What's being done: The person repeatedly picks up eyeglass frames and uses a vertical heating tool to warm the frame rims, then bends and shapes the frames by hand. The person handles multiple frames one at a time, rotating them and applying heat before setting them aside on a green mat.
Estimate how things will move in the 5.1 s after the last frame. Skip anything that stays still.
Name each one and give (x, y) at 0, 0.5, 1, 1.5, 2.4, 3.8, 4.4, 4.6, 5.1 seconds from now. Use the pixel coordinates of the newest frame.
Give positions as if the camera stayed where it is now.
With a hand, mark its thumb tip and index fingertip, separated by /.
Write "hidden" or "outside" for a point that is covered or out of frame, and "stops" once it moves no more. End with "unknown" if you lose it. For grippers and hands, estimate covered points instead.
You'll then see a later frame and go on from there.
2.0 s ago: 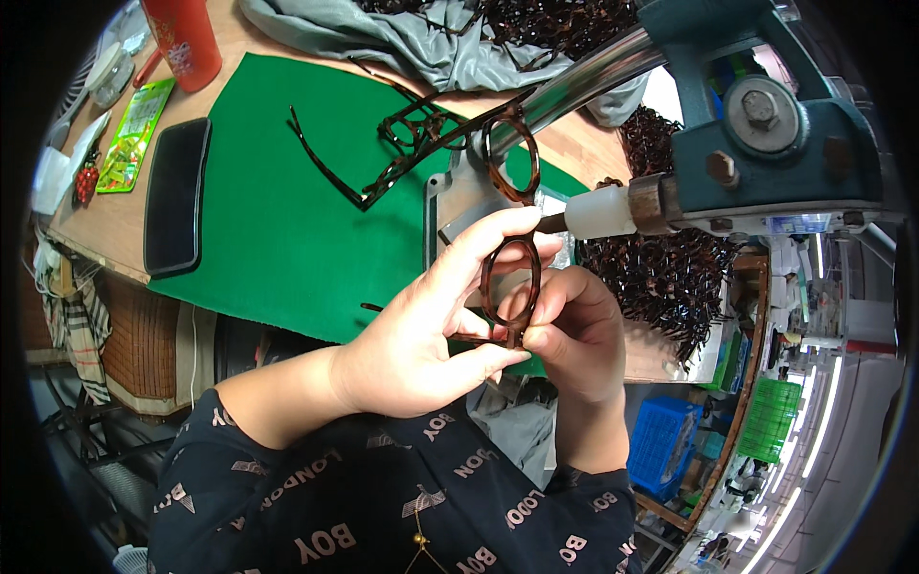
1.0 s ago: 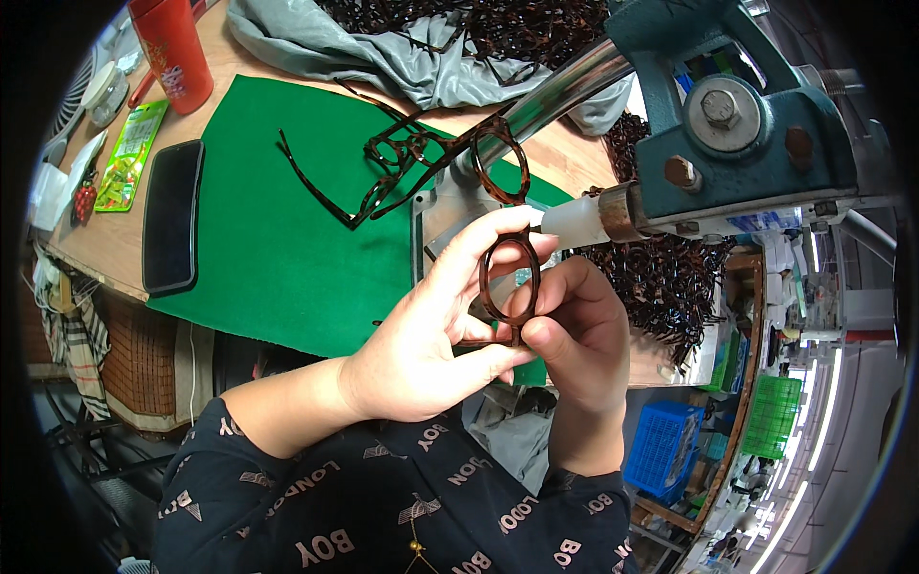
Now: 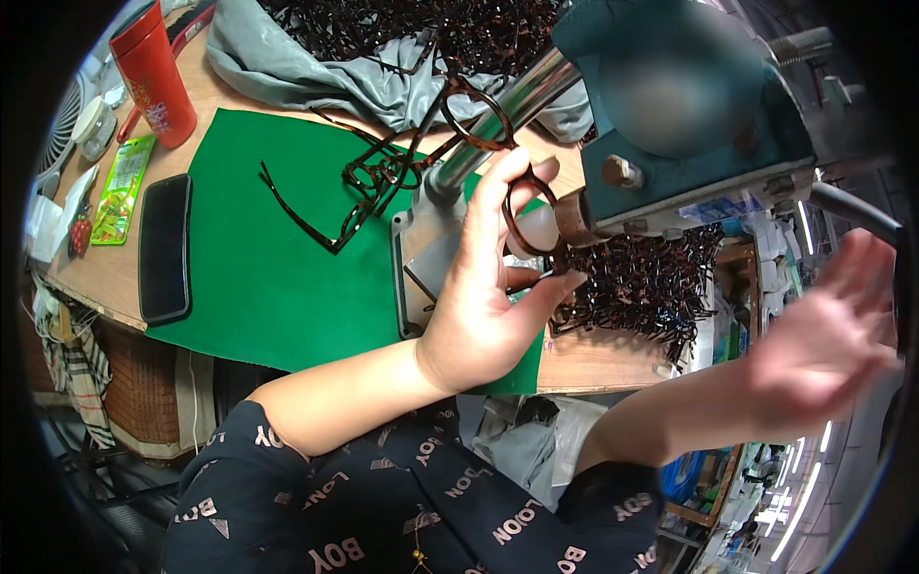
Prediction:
tortoiseshell round eyeglass frame: (510, 158) (526, 162) (383, 284) (398, 391) (423, 404) (441, 399) stops
metal press lever with red tip: (859, 210) (827, 296) hidden hidden hidden hidden hidden hidden hidden
left hand: (561, 278)/(511, 144) (569, 271)/(525, 125) (430, 359)/(419, 275) (454, 438)/(452, 437) (454, 441)/(445, 442) (469, 442)/(481, 438) (480, 444)/(488, 441) stops

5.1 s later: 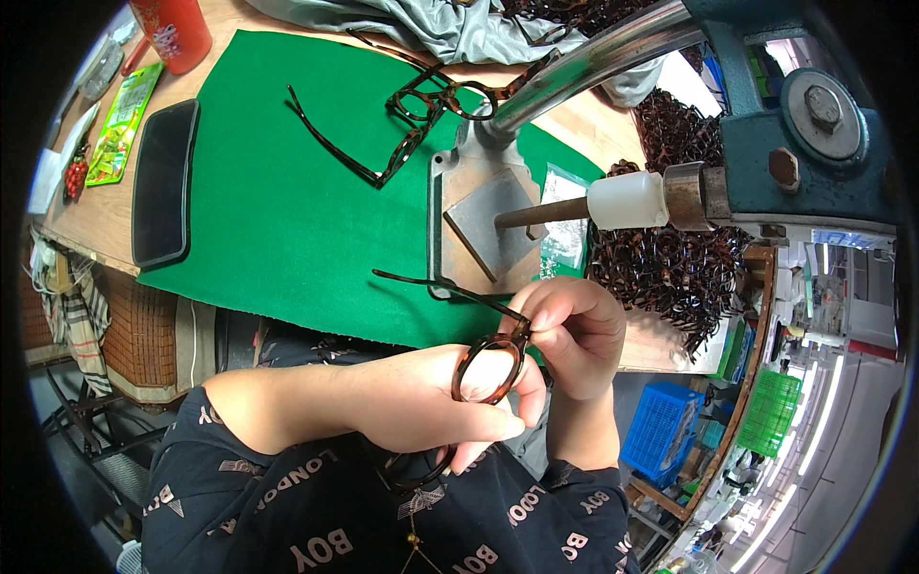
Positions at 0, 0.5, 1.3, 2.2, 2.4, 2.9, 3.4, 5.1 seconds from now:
tortoiseshell round eyeglass frame: (484, 376) (484, 373) (485, 374) (521, 340) (602, 249) (624, 264) (609, 202) (311, 175)
left hand: (520, 428)/(522, 425) (519, 427)/(521, 420) (517, 430)/(523, 422) (586, 391)/(583, 396) (665, 275)/(644, 336) (695, 258)/(678, 330) (656, 279)/(618, 334) unknown
right hand: (525, 337)/(537, 321) (521, 337)/(532, 320) (525, 326)/(525, 305) (622, 312)/(621, 291) (756, 352)/(743, 331) unknown

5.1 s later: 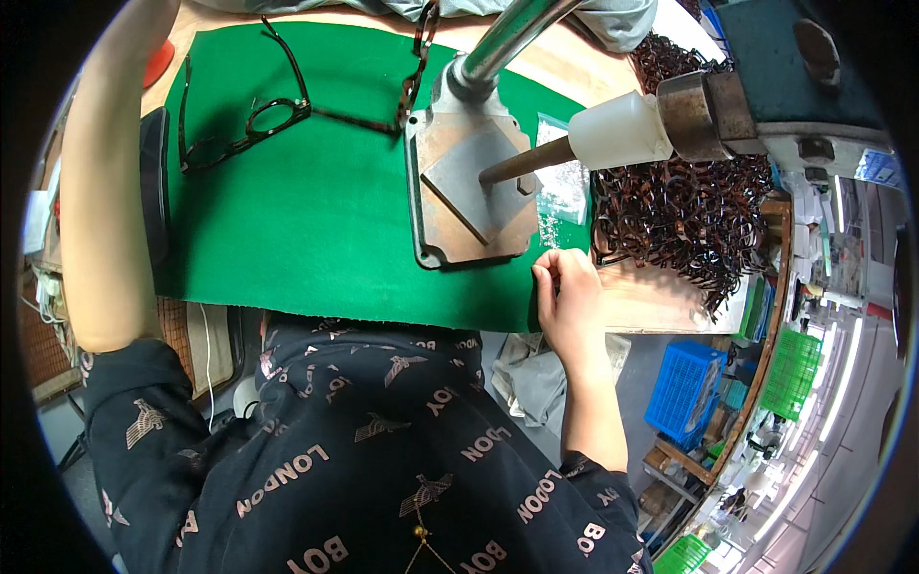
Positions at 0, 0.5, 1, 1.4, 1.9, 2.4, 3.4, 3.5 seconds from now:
right hand: (540, 268)/(546, 269) (557, 273)/(559, 275) (535, 316)/(550, 309) (501, 310)/(511, 303) (506, 303)/(514, 295) (514, 299)/(521, 285) stops

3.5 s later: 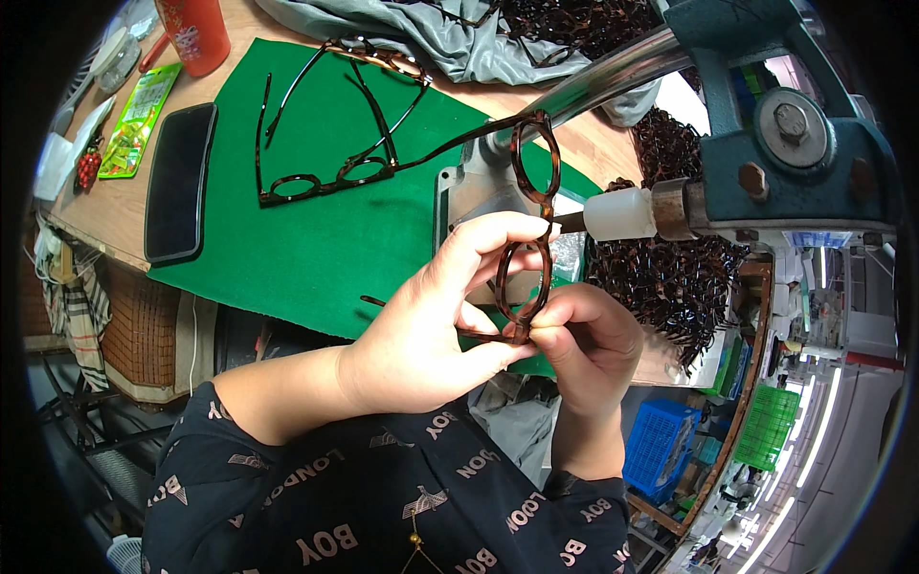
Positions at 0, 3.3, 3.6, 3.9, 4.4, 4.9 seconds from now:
left hand: (516, 355)/(539, 222) (405, 333)/(382, 282) unknown

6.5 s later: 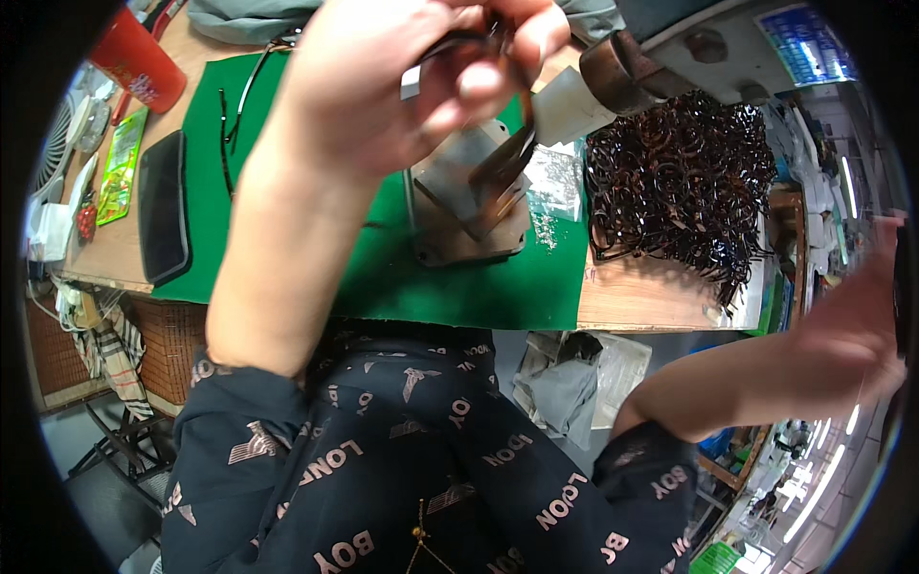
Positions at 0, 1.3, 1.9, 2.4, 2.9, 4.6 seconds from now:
tortoiseshell round eyeglass frame: (510, 100) (445, 320) (437, 323) (442, 321) (449, 324) (503, 156)
left hand: outside/(552, 29) (479, 367)/(483, 353) (485, 363)/(486, 361) (481, 364)/(490, 360) (496, 377)/(519, 362) (558, 200)/(517, 263)

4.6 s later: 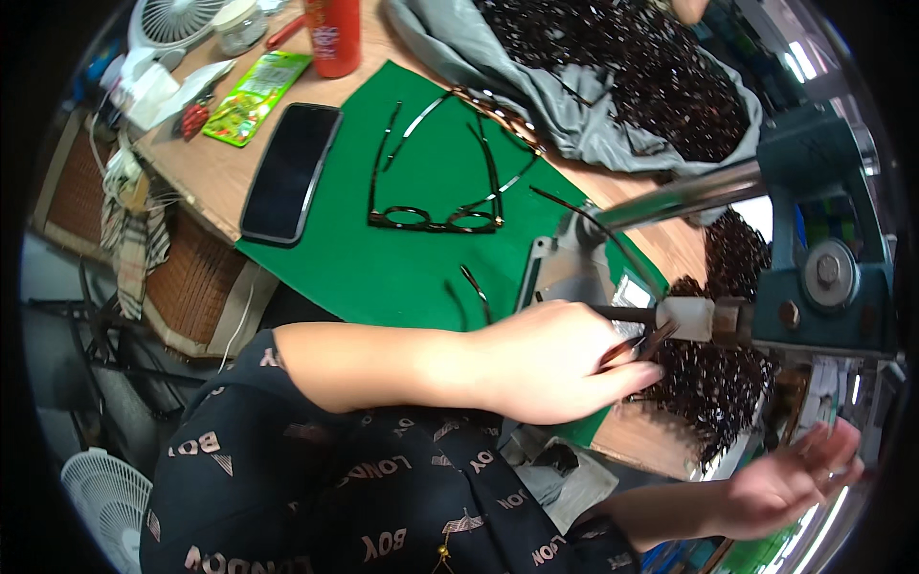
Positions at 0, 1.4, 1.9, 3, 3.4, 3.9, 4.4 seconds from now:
tortoiseshell round eyeglass frame: (635, 333) (452, 241) stops
tortoiseshell round eyeglass frame: hidden hidden (563, 238) (619, 309) (629, 309) (688, 240) (698, 258)
left hand: (647, 368)/(598, 394) (510, 119)/(573, 85) (564, 331)/(565, 162) (565, 405)/(624, 309) (574, 413)/(635, 311) (683, 367)/(699, 247) (696, 356)/(706, 233)
right hand: (815, 498)/(854, 450) (596, 393)/(600, 390) (588, 394)/(594, 393) (580, 402)/(590, 398) (594, 405)/(614, 386) unknown

